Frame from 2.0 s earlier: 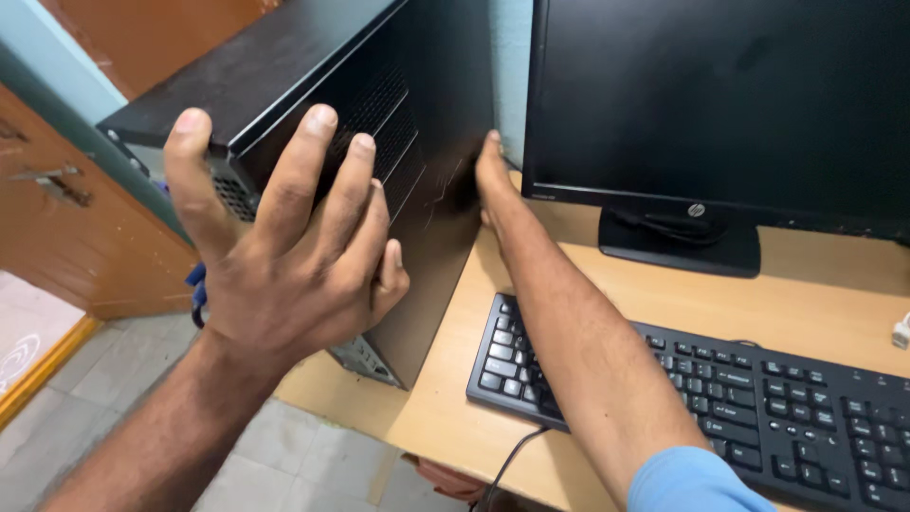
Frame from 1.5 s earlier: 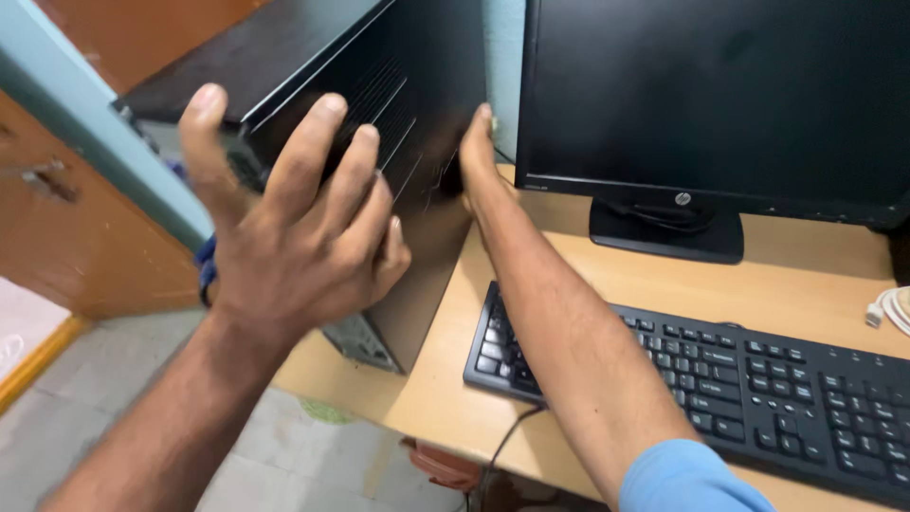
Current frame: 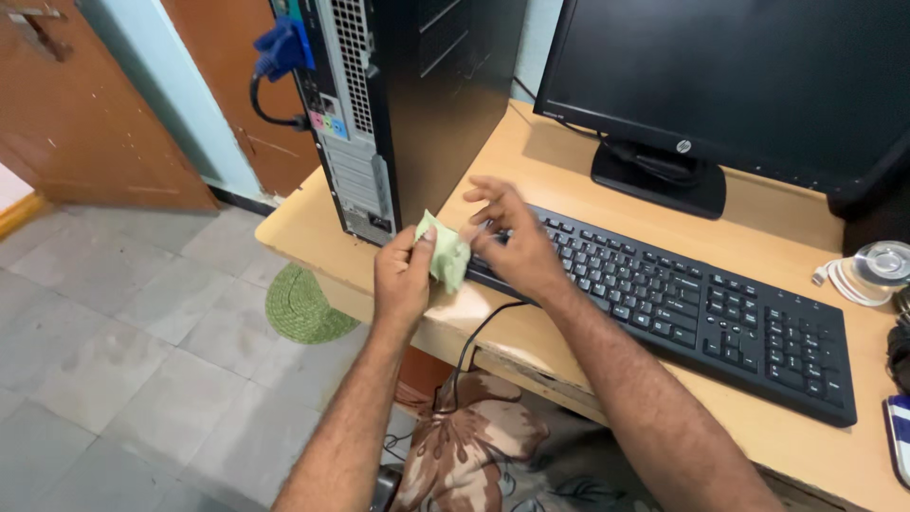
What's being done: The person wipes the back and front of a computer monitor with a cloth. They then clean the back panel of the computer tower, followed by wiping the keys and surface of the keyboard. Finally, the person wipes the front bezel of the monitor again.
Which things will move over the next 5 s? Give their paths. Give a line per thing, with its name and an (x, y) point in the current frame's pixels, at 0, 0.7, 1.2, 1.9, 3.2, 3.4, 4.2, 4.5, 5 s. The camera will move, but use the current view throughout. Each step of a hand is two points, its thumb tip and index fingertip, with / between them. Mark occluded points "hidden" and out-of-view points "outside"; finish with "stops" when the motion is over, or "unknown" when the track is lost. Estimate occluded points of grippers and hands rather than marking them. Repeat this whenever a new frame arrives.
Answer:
small light green cloth: (445, 252) (376, 169) (382, 190) (372, 168) (392, 214) (386, 211) (377, 228) (411, 244) (361, 151)
left hand: (429, 234)/(444, 241) (438, 222)/(362, 158) (412, 221)/(374, 165) (384, 178)/(360, 148) (403, 238)/(387, 200) (390, 229)/(381, 206) (374, 229)/(376, 222) (402, 240)/(401, 238) (362, 189)/(357, 160)
right hand: (472, 229)/(473, 194) (463, 250)/(451, 226) (419, 187)/(446, 124) (424, 206)/(449, 142) stops

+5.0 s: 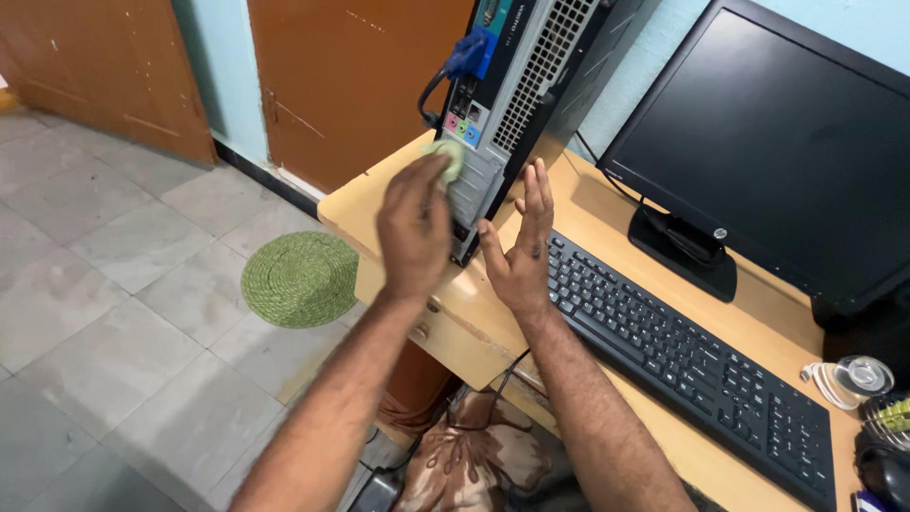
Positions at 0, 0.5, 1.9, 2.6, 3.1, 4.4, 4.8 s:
small light green cloth: (448, 158) (469, 131) (470, 226) (498, 208) (492, 228) (420, 162) (427, 163)
left hand: (438, 192)/(443, 165) (494, 204)/(479, 134) (471, 225)/(457, 220) (487, 255)/(412, 159) (485, 253)/(412, 159) (480, 254)/(416, 168) (486, 253)/(422, 163)
right hand: (482, 222)/(531, 170) (484, 223)/(530, 170) (476, 237)/(525, 171) (503, 208)/(506, 185) (500, 226)/(495, 211) (442, 225)/(425, 162) (454, 234)/(440, 164)

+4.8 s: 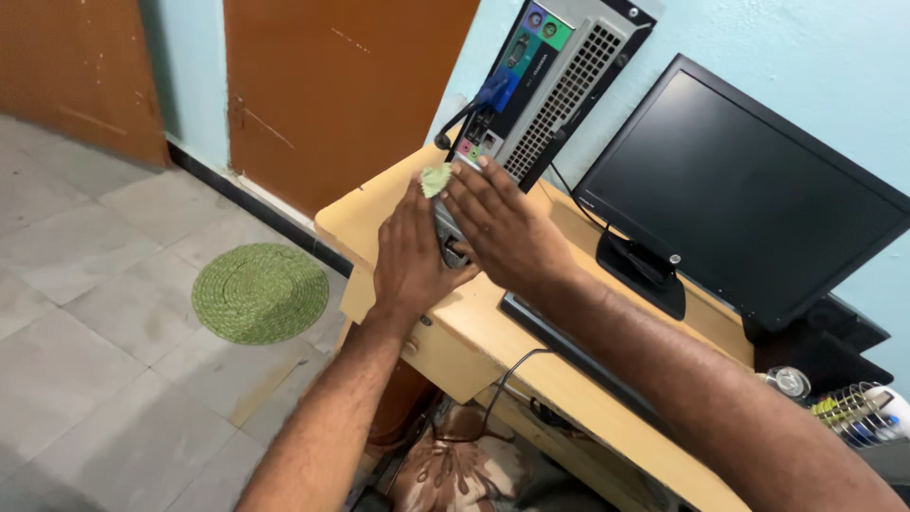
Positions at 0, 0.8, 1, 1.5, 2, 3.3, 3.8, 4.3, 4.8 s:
small light green cloth: (437, 179) (492, 190) (489, 177) (550, 24) (503, 0) outside (604, 33) (595, 91) (528, 262)
left hand: (480, 266)/(427, 179) (482, 269)/(468, 192) (480, 268)/(465, 192) (477, 264)/(472, 197) (478, 265)/(474, 196) (477, 266)/(475, 199) (475, 262)/(473, 196) (475, 267)/(471, 198) (475, 269)/(467, 210)
right hand: (458, 247)/(448, 181) (506, 235)/(506, 169) (515, 199)/(509, 179) (592, 50)/(567, 47) (547, 22)/(538, 9) (576, 0)/outside (623, 56)/(615, 61) (583, 128)/(582, 118) (552, 271)/(547, 260)

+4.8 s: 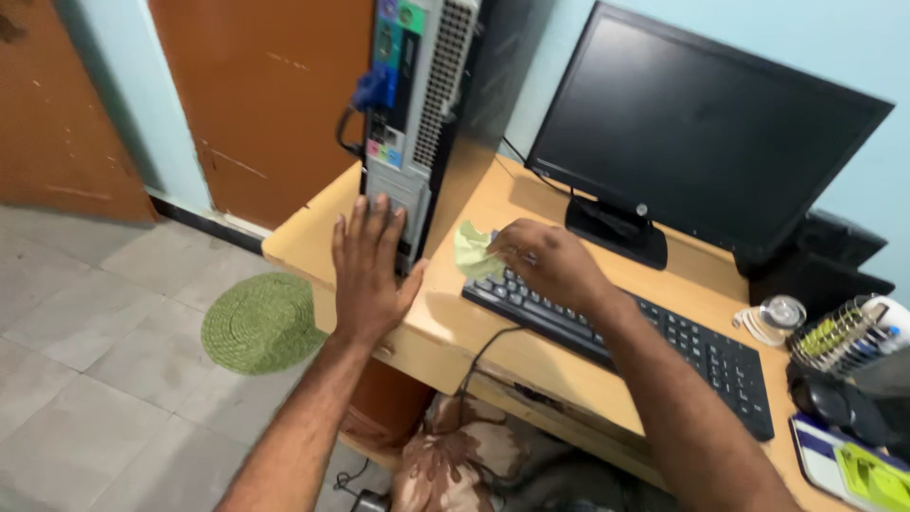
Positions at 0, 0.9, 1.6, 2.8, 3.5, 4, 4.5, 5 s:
small light green cloth: (476, 252) (546, 315) (565, 299) (633, 299) (606, 338) (552, 313) (662, 372) (663, 346)
left hand: (428, 268)/(402, 214) (419, 336)/(423, 320) outside (567, 264)/(535, 264) (572, 292)/(550, 270) (574, 282)/(552, 267) (579, 285)/(555, 268) (608, 373)/(611, 295)
right hand: (501, 255)/(494, 245) (576, 325)/(575, 304) (591, 325)/(589, 306) (660, 280)/(660, 285) (606, 407)/(598, 350) (540, 376)/(539, 320) (658, 420)/(665, 379) (660, 382)/(672, 349)

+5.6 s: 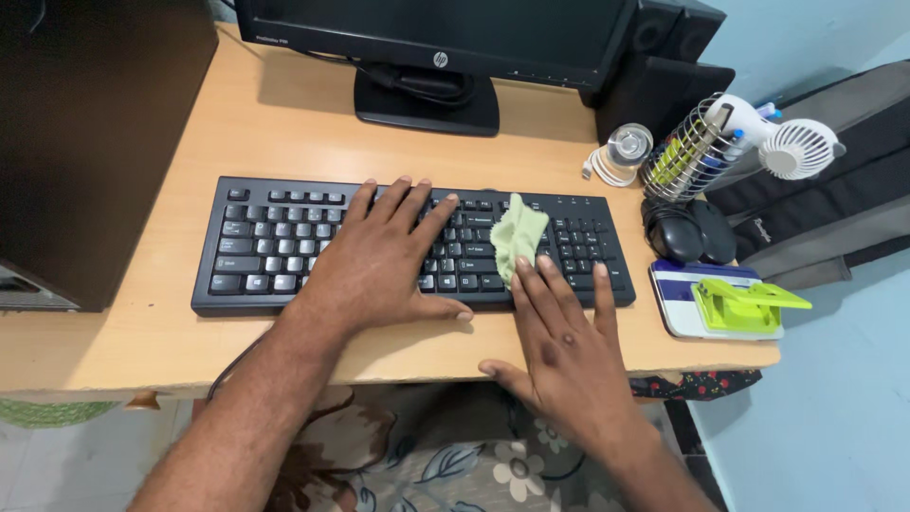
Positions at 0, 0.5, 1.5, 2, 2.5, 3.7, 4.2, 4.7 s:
small light green cloth: (518, 236) (511, 215) (527, 223) (549, 241) (534, 217) (528, 262) (509, 274) (595, 204)
right hand: (481, 357)/(517, 273) (496, 313)/(508, 266) (514, 250)/(544, 211) (566, 333)/(579, 269) (533, 281)/(556, 226) (513, 339)/(538, 269) (497, 370)/(526, 283) (583, 261)/(606, 216)

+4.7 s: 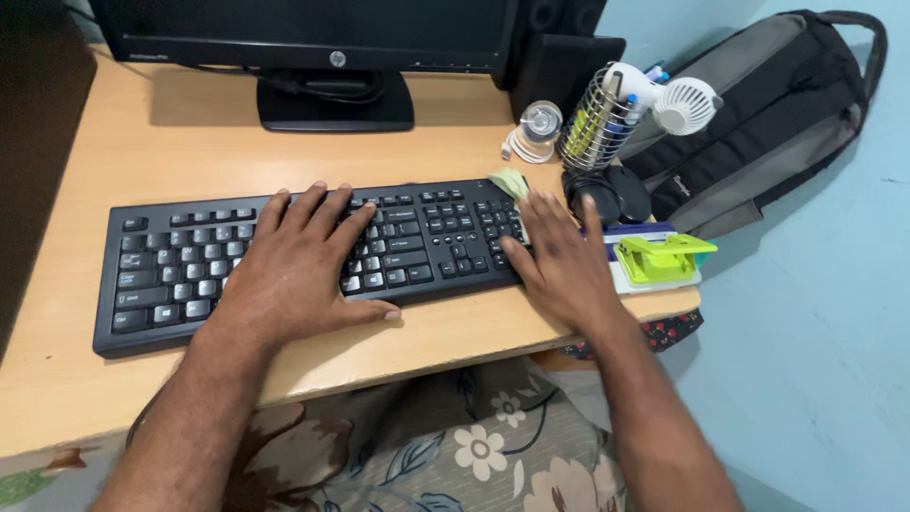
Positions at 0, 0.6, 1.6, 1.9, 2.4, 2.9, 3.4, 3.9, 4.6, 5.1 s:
small light green cloth: (512, 189) (438, 180) (476, 174) (470, 176) (341, 213) (348, 200) (354, 222) (338, 218) (317, 211) (289, 217)
left hand: (399, 325)/(368, 202) (400, 324)/(368, 201) (400, 283)/(364, 209) (385, 262)/(354, 189) (315, 236)/(310, 214) (279, 212)/(274, 197) (408, 296)/(356, 207) (417, 288)/(340, 217) (285, 227)/(290, 220) (332, 248)/(273, 245)
right hand: (507, 245)/(525, 199) (447, 233)/(463, 184) (491, 220)/(505, 193) (490, 205)/(492, 198) (359, 187)/(343, 169) (380, 172)/(373, 170) (397, 174)/(378, 170) (391, 185)/(376, 176) (377, 189)/(369, 180) (376, 193)/(370, 185)

